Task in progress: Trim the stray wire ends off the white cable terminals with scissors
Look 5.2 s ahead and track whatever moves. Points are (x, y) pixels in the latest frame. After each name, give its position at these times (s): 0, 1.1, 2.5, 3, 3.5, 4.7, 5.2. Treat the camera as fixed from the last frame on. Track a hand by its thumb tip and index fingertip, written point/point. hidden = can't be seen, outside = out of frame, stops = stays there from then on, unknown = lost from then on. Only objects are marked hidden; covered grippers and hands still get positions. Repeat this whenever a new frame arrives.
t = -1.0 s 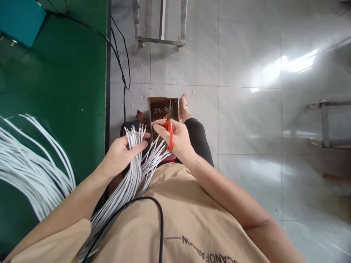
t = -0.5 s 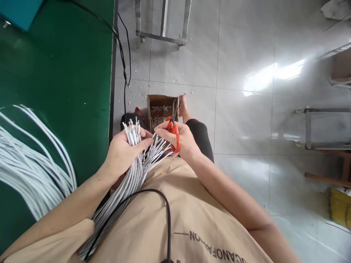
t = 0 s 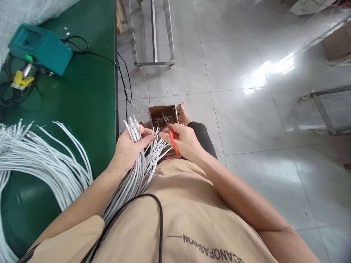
orange-handled scissors: (172, 136) (167, 142) (175, 124) (164, 124) (165, 137) (172, 134) (168, 129)
left hand: (155, 136)/(143, 133) (156, 138)/(149, 136) (153, 137)/(151, 131) (153, 136)/(147, 133) (151, 134)/(141, 133) (152, 135)/(143, 134) (155, 137)/(144, 135)
right hand: (160, 134)/(165, 138) (164, 141)/(170, 144) (163, 122)/(162, 123) (151, 123)/(152, 125) (156, 136)/(164, 139) (159, 135)/(162, 136) (155, 131)/(158, 135)

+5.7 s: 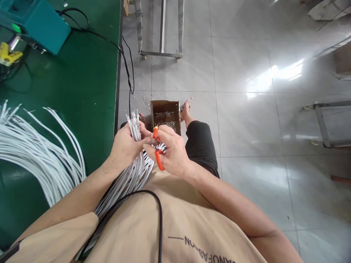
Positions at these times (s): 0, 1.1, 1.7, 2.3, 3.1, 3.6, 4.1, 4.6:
orange-handled scissors: (157, 146) (166, 127) (170, 130) (162, 140) (164, 140) (173, 129) (171, 131) (163, 142)
right hand: (152, 139)/(158, 144) (154, 128)/(153, 130) (157, 129)/(156, 133) (160, 139)/(166, 144) (162, 140)/(168, 146) (158, 130)/(159, 132) (157, 134)/(153, 134) (154, 139)/(158, 141)

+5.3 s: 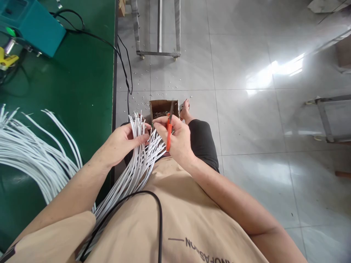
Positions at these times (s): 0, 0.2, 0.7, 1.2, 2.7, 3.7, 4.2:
orange-handled scissors: (169, 127) (160, 129) (166, 127) (173, 124) (160, 139) (170, 126) (170, 126)
left hand: (151, 135)/(150, 128) (153, 139)/(150, 129) (151, 134)/(141, 134) (152, 135)/(137, 133) (147, 132)/(138, 132) (149, 130)/(137, 133) (151, 133)/(140, 132)
right hand: (157, 123)/(154, 123) (150, 127)/(150, 128) (150, 124)/(151, 128) (157, 122)/(163, 133) (157, 138)/(164, 142) (154, 125)/(152, 126) (152, 127)/(148, 126)

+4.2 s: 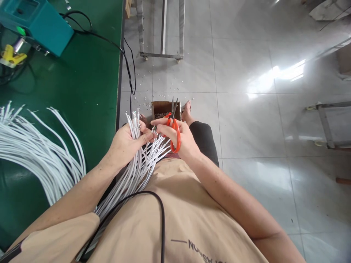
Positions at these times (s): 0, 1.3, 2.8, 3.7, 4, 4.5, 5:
orange-handled scissors: (174, 127) (163, 131) (161, 142) (167, 140) (174, 131) (167, 138) (166, 136)
left hand: (154, 134)/(143, 132) (151, 139)/(152, 121) (155, 137)/(141, 133) (153, 135)/(142, 134) (155, 136)/(143, 137) (155, 138)/(142, 134) (155, 135)/(151, 130)
right hand: (156, 128)/(152, 126) (155, 132)/(153, 134) (157, 140)/(164, 147) (160, 138)/(164, 142) (158, 131)/(155, 134) (155, 138)/(159, 141) (161, 135)/(165, 141)

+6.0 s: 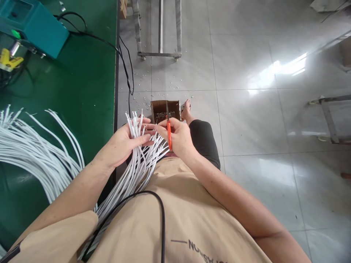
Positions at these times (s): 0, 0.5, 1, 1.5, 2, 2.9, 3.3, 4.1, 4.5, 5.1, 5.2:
orange-handled scissors: (168, 128) (166, 124) (162, 138) (163, 138) (162, 139) (170, 130) (170, 130) (170, 129) (165, 131) (169, 130) (169, 129)
left hand: (154, 135)/(150, 121) (153, 136)/(147, 125) (152, 134)/(144, 126) (152, 134)/(144, 126) (149, 134)/(144, 129) (153, 134)/(144, 132) (152, 134)/(143, 129) (152, 133)/(145, 131) (152, 134)/(144, 130) (151, 131)/(148, 126) (151, 131)/(149, 124)
right hand: (156, 125)/(157, 126) (152, 123)/(157, 132) (161, 139)/(168, 144) (162, 138)/(167, 142) (161, 139)/(166, 142) (154, 131)/(156, 133) (156, 130)/(154, 130) (153, 129)/(153, 131) (153, 134)/(155, 134) (157, 128)/(156, 132) (156, 126)/(155, 130)

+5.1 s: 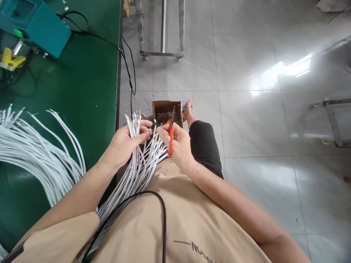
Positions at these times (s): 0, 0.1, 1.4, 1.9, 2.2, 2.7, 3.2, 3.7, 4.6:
orange-handled scissors: (171, 133) (171, 132) (173, 138) (171, 140) (167, 141) (168, 142) (167, 141) (169, 141) (180, 135)
right hand: (158, 131)/(158, 135) (158, 129)/(157, 133) (161, 137)/(159, 138) (162, 138)/(168, 140) (164, 141)/(172, 145) (168, 141)/(174, 146) (166, 140)/(173, 143) (165, 140)/(175, 145) (167, 129)/(167, 142)

